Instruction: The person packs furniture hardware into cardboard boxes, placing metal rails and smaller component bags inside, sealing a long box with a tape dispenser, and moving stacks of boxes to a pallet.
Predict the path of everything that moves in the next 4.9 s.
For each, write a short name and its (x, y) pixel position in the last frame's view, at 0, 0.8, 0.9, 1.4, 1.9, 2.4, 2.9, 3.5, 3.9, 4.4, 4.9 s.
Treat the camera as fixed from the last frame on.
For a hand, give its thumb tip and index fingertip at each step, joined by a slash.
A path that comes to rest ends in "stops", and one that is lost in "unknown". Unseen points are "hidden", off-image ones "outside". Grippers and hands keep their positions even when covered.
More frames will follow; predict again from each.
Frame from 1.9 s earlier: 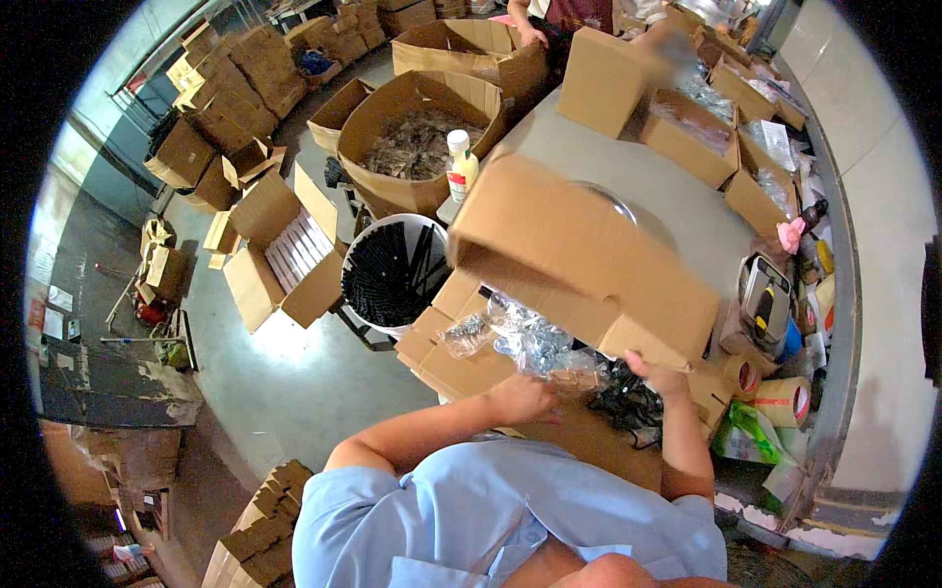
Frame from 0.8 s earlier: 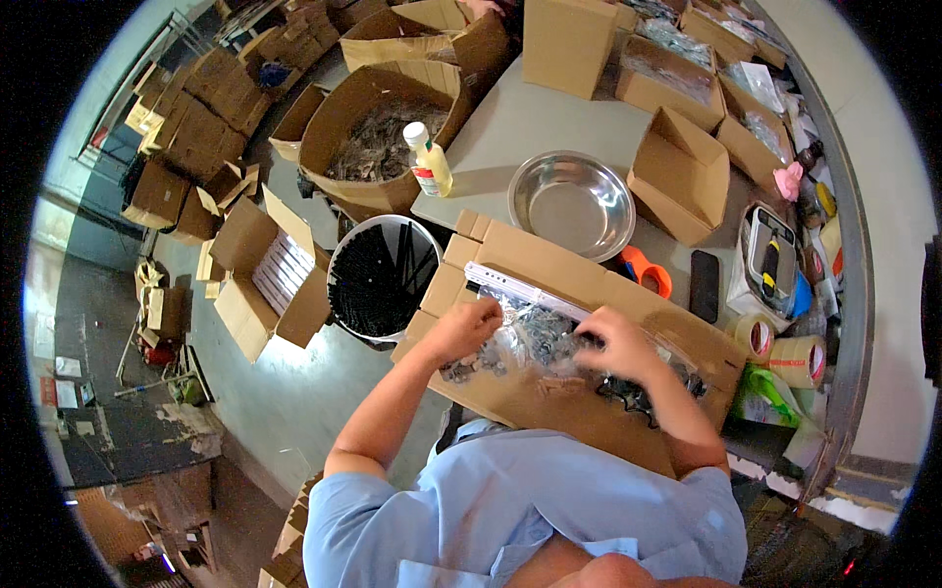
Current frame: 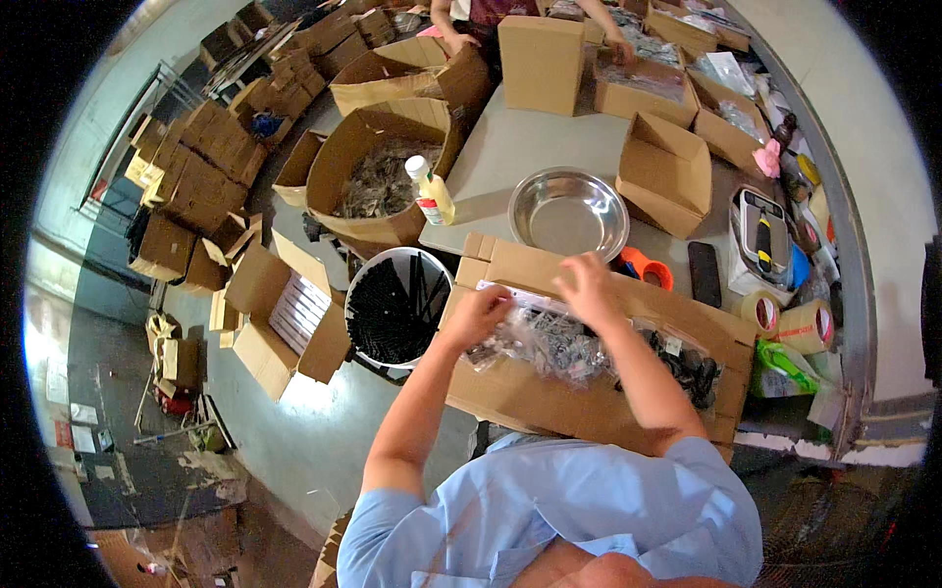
long cardboard box: (586, 350) (612, 360) (614, 358) (614, 343) (623, 355) (618, 366) (617, 368) (617, 362) stops
white metal drawer rail: (536, 301) (561, 317) (561, 317) (561, 317) (561, 317) hidden hidden hidden hidden hidden hidden
bag of black parts: (677, 367) (677, 367) (677, 367) (673, 369) (668, 370) (669, 379) (665, 380) (671, 376) (668, 377) (661, 373) (646, 370)
left hand: (509, 304)/(507, 302) (529, 391)/(557, 318) (542, 359)/(560, 277) (547, 335)/(552, 303) (568, 391)/(602, 333) (556, 418)/(590, 369) (557, 410)/(591, 363) (557, 404)/(599, 349) unknown
right hand: (559, 284)/(565, 266) (630, 347)/(650, 298) (626, 402)/(648, 322) (626, 375)/(631, 336) (682, 386)/(687, 379) (657, 414)/(658, 412) (656, 416)/(661, 414) (646, 400)/(647, 396) (637, 406)/(637, 406) (673, 383)/(678, 380) (664, 385)/(675, 370)

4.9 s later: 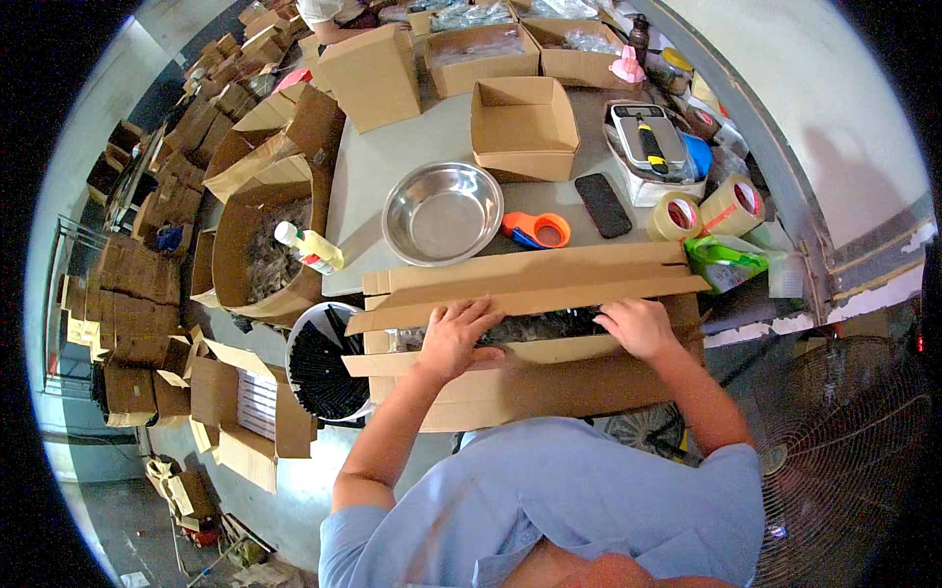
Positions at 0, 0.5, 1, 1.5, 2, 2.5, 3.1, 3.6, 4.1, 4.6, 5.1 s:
long cardboard box: (530, 329) (530, 323) (533, 326) (528, 322) (526, 326) (535, 327) (536, 330) (524, 326) (502, 327) (475, 331) (503, 314)
orange and blue tape dispenser: (536, 231) (536, 231) (536, 231) (536, 231) (540, 221) (645, 269) (637, 385) (623, 410) (445, 292) (467, 406) (540, 295)
left hand: (495, 359)/(498, 309) (502, 329)/(492, 302) (513, 343)/(523, 300) (516, 362)/(527, 300) (583, 355)/(597, 314) (607, 350)/(619, 311) (607, 350)/(615, 311) (615, 339)/(628, 301) (422, 361)/(425, 323) (422, 362)/(426, 324) (481, 345)/(478, 290)
right hand: (601, 330)/(606, 309) (606, 356)/(591, 285) (609, 354)/(592, 283) (604, 353)/(588, 285) (523, 252)/(532, 243) (639, 262)/(635, 252) (640, 390)/(638, 359) (627, 402)/(626, 380) (422, 298)/(426, 279) (442, 407)/(440, 380) (495, 349)/(490, 315)

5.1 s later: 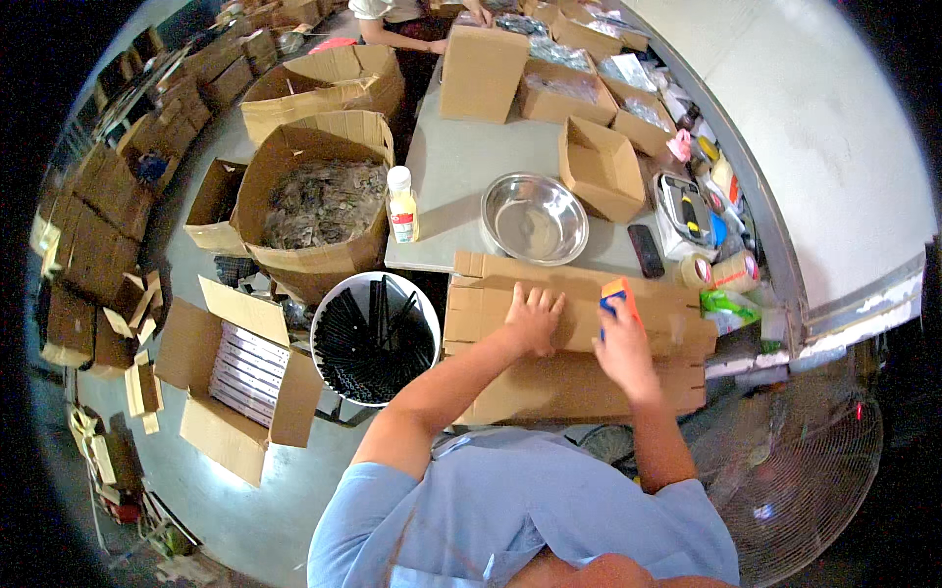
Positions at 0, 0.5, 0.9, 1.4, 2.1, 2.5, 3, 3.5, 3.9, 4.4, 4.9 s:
long cardboard box: (581, 320) (554, 323) (561, 324) (565, 324) (579, 322) (577, 321) (573, 317) (594, 328) (601, 332) (561, 365) (577, 360)
orange and blue tape dispenser: (617, 310) (609, 330) (609, 330) (609, 330) (509, 299) (506, 306) (538, 313) (551, 317) (670, 328) (628, 365) (628, 365)
left hand: (553, 345)/(563, 296) (519, 347)/(486, 329) (491, 314)/(448, 324) (481, 311)/(475, 324) (465, 299)/(472, 308) (456, 300)/(469, 303) (456, 298)/(459, 318) (480, 311)/(462, 312) (571, 338)/(554, 294) (516, 379)/(526, 354) (644, 351)/(657, 314)
right hand: (594, 345)/(596, 316) (522, 297)/(502, 279) (472, 316)/(453, 310) (468, 296)/(467, 284) (535, 325)/(533, 289) (536, 332)/(522, 294) (561, 328)/(539, 295) (566, 330)/(545, 304) (670, 344)/(654, 323) (669, 378)/(696, 372) (625, 356)/(658, 345)

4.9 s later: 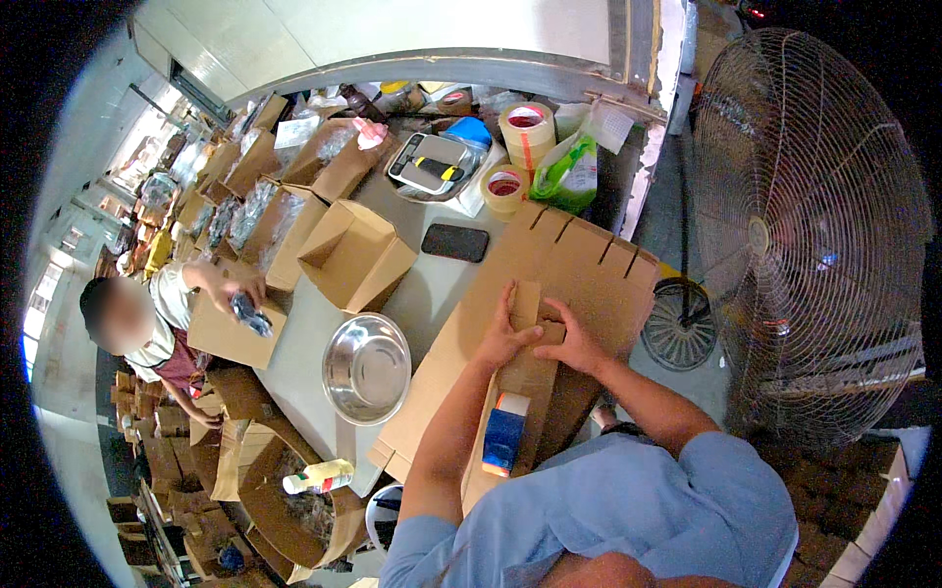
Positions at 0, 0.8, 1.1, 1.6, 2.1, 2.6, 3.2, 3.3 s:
long cardboard box: (512, 404) (515, 401) (514, 404) (515, 413) (513, 429) (523, 417) stops
orange and blue tape dispenser: (505, 434) (505, 434) (505, 434) (505, 434) (505, 434) (538, 274) (557, 302) (552, 300)
left hand: (541, 332)/(514, 283) (541, 331)/(521, 281) (528, 328)/(520, 304) (539, 326)/(522, 314) (543, 324)/(538, 328) (545, 329)/(544, 331) (591, 343)/(559, 334) (593, 341)/(560, 335)
right hand: (535, 354)/(550, 297) (545, 334)/(556, 299) (541, 332)/(557, 304) (546, 332)/(562, 325) (525, 400)/(514, 385) (547, 270)/(546, 260) (543, 295)/(553, 273) (538, 290)/(550, 268)

